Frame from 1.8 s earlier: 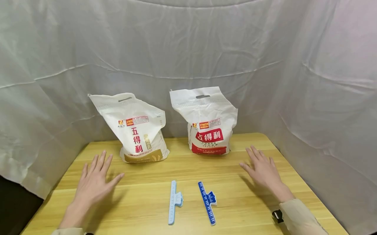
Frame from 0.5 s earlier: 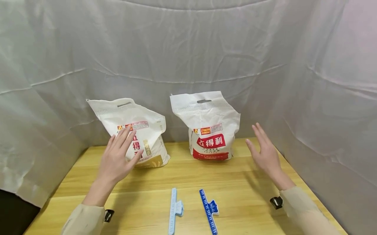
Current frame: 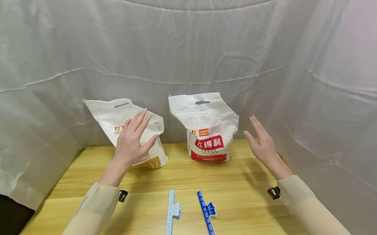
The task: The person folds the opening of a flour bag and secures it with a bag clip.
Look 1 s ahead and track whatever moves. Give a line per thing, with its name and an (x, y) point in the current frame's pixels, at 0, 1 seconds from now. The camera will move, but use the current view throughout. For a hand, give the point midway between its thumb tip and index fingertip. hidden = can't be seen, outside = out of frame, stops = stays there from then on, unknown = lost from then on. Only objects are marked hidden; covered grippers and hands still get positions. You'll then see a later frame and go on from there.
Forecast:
left hand: (154, 125) (195, 98)
right hand: (249, 125) (243, 112)

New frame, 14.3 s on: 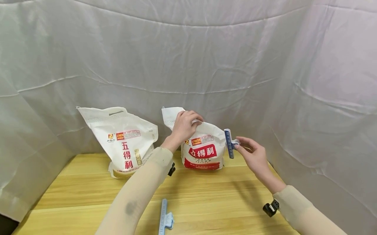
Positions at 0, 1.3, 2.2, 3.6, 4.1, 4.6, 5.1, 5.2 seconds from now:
dark blue bag clip: (230, 144) (226, 122) (220, 120) (213, 129) stops
left hand: (203, 122) (202, 121) (202, 118) (201, 118) (201, 118) (195, 118) (175, 125) (171, 126)
right hand: (238, 141) (234, 119) (227, 117) (216, 125) (216, 123) (217, 120) (213, 120) (212, 120)

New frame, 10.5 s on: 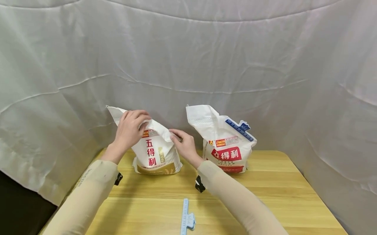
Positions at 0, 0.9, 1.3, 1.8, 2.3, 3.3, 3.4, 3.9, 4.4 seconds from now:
right hand: (171, 133) (173, 132) (173, 132) (173, 133) (176, 136) (183, 150) (184, 152) (186, 165) (191, 178)

